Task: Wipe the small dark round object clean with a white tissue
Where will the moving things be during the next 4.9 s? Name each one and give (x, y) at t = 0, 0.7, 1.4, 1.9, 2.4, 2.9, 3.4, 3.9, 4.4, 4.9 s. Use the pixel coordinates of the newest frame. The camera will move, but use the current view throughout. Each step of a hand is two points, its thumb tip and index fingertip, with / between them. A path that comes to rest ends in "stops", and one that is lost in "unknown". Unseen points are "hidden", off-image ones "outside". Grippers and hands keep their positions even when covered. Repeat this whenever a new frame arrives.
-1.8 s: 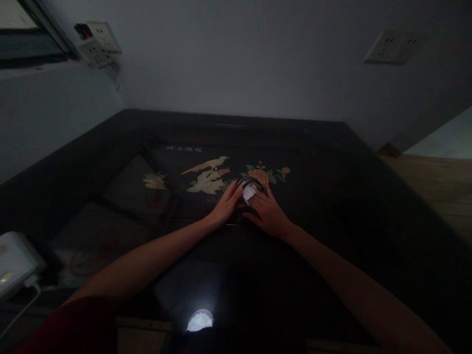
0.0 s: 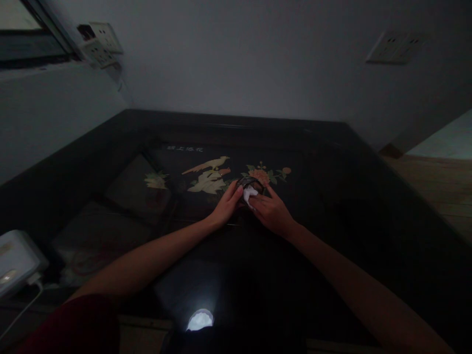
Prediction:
white tissue: (250, 195) (252, 191) (252, 195) (252, 191) (250, 196) (252, 191) (249, 196) (254, 192) (284, 188) (270, 196)
right hand: (252, 207)/(243, 202) (246, 208)/(244, 198) (252, 205)/(243, 200) (251, 204)/(245, 197) (251, 207)/(242, 202) (244, 211)/(245, 195) (250, 208)/(243, 204) (256, 202)/(247, 197) (289, 188)/(281, 187) (267, 199)/(269, 187)

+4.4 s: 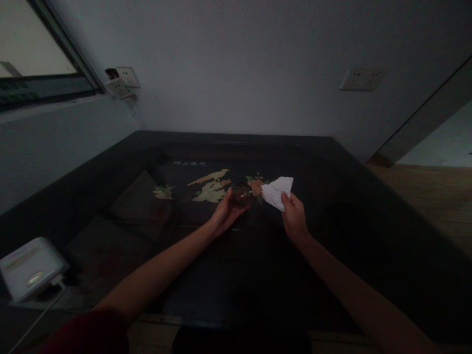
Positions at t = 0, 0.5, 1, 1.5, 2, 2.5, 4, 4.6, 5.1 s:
small shiny metal bowl: (242, 194) (242, 198) (246, 203) (247, 204) (244, 203) (249, 210) (260, 206) (265, 203) (264, 205)
white tissue: (277, 192) (266, 201) (264, 202) (262, 202) (256, 199) (249, 193) (252, 194) (259, 197) (262, 197)
left hand: (231, 188)/(243, 191) (231, 189)/(246, 191) (237, 192)/(253, 199) (238, 191)/(250, 196) (235, 191)/(247, 194) (245, 208)/(250, 207) (232, 190)/(248, 187) (263, 198)/(266, 188) (263, 210)/(265, 190)
right hand: (281, 192)/(275, 192) (263, 203)/(265, 193) (262, 202)/(263, 197) (266, 200)/(266, 197) (270, 199)/(273, 191) (260, 204)/(250, 204) (258, 211)/(258, 196) (268, 204)/(259, 201) (267, 205)/(259, 205)

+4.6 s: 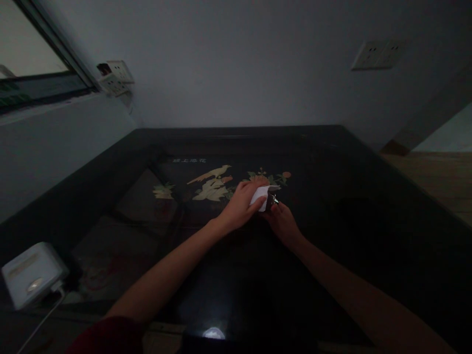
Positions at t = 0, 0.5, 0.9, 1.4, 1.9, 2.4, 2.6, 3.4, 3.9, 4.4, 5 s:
white tissue: (261, 197) (265, 197) (261, 192) (255, 191) (267, 194) (266, 197) (266, 196) (257, 190) (258, 194) (258, 198) (270, 201)
left hand: (265, 198)/(269, 185) (265, 211)/(268, 189) (258, 203)/(264, 185) (249, 192)/(258, 182) (265, 210)/(269, 189) (266, 211)/(269, 191) (265, 206)/(268, 185) (253, 185)/(262, 184) (260, 192)/(264, 183) (257, 185)/(262, 190) (265, 204)/(273, 192)
right hand: (271, 204)/(261, 201) (270, 205)/(262, 204) (273, 203)/(261, 199) (266, 206)/(261, 194) (266, 209)/(262, 198) (268, 209)/(261, 202) (266, 209)/(262, 200) (264, 210)/(261, 197) (271, 204)/(265, 197) (265, 209)/(262, 197) (260, 212)/(259, 202)

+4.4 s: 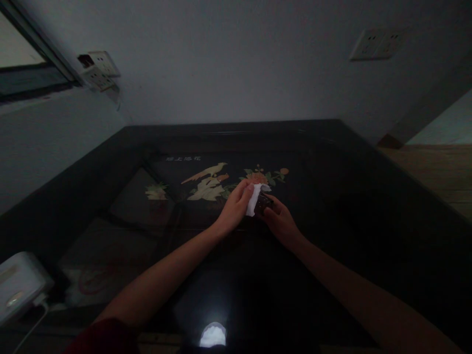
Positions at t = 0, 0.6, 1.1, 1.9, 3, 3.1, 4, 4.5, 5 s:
white tissue: (255, 198) (268, 201) (263, 199) (266, 202) (270, 203) (268, 204) (264, 202) (261, 199) (250, 191)
left hand: (254, 184)/(260, 188) (263, 205)/(271, 191) (260, 194)/(268, 185) (263, 203)/(273, 196) (266, 208)/(276, 195) (263, 204)/(276, 195) (258, 197)/(267, 191) (254, 192)/(264, 189) (243, 181)/(256, 186)
right hand: (263, 209)/(260, 196) (258, 213)/(257, 202) (256, 216)/(256, 199) (257, 218)/(256, 210) (257, 212)/(257, 214) (258, 211)/(258, 212) (256, 213)/(254, 210) (258, 211)/(253, 207) (264, 211)/(250, 201)

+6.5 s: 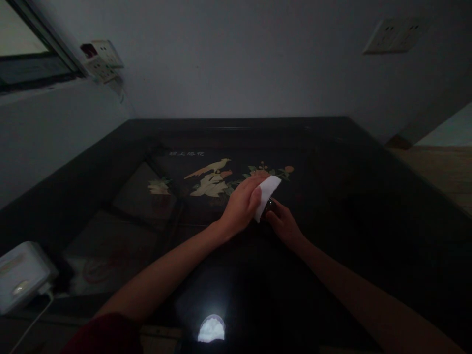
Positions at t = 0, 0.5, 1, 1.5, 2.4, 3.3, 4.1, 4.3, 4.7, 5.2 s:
white tissue: (267, 194) (271, 197) (255, 188) (274, 195) (256, 189) (259, 193) (271, 197) (277, 199) (259, 195) (254, 188)
left hand: (261, 188)/(271, 183) (271, 197)/(278, 189) (250, 179)/(261, 181) (267, 196)/(277, 184) (252, 181)/(262, 184) (255, 181)/(263, 188) (268, 196)/(278, 188) (273, 200)/(282, 193) (258, 183)/(265, 190) (249, 182)/(258, 190)
right hand: (262, 211)/(256, 199) (260, 211)/(257, 203) (264, 210)/(256, 195) (260, 210)/(258, 204) (264, 210)/(257, 195) (258, 214)/(256, 194) (259, 211)/(258, 203) (257, 213)/(260, 210) (260, 213)/(257, 196) (265, 211)/(255, 195)

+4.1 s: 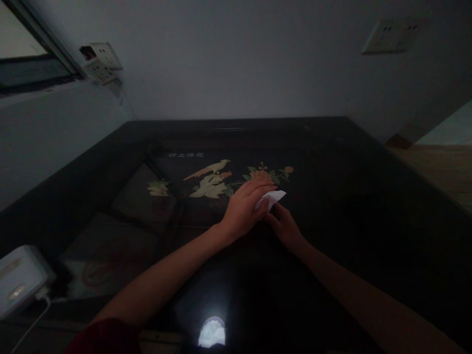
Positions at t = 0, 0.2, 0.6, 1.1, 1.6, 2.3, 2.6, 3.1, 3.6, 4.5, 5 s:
white tissue: (271, 199) (277, 200) (259, 197) (254, 189) (269, 195) (259, 194) (253, 187) (265, 193) (278, 202) (256, 188) (279, 200)
left hand: (268, 198)/(278, 189) (273, 202)/(282, 195) (258, 185)/(265, 191) (249, 183)/(258, 191) (265, 193)/(274, 185) (256, 184)/(264, 191) (249, 183)/(255, 191) (258, 188)/(269, 182) (274, 203)/(282, 197) (253, 182)/(259, 191) (274, 202)/(283, 196)
right hand: (259, 212)/(258, 205) (257, 215)/(260, 212) (260, 215)/(257, 197) (265, 213)/(255, 197) (261, 213)/(257, 201) (261, 214)/(257, 197) (265, 211)/(256, 197) (263, 213)/(257, 199) (258, 213)/(261, 216) (264, 214)/(255, 197) (258, 214)/(261, 212)

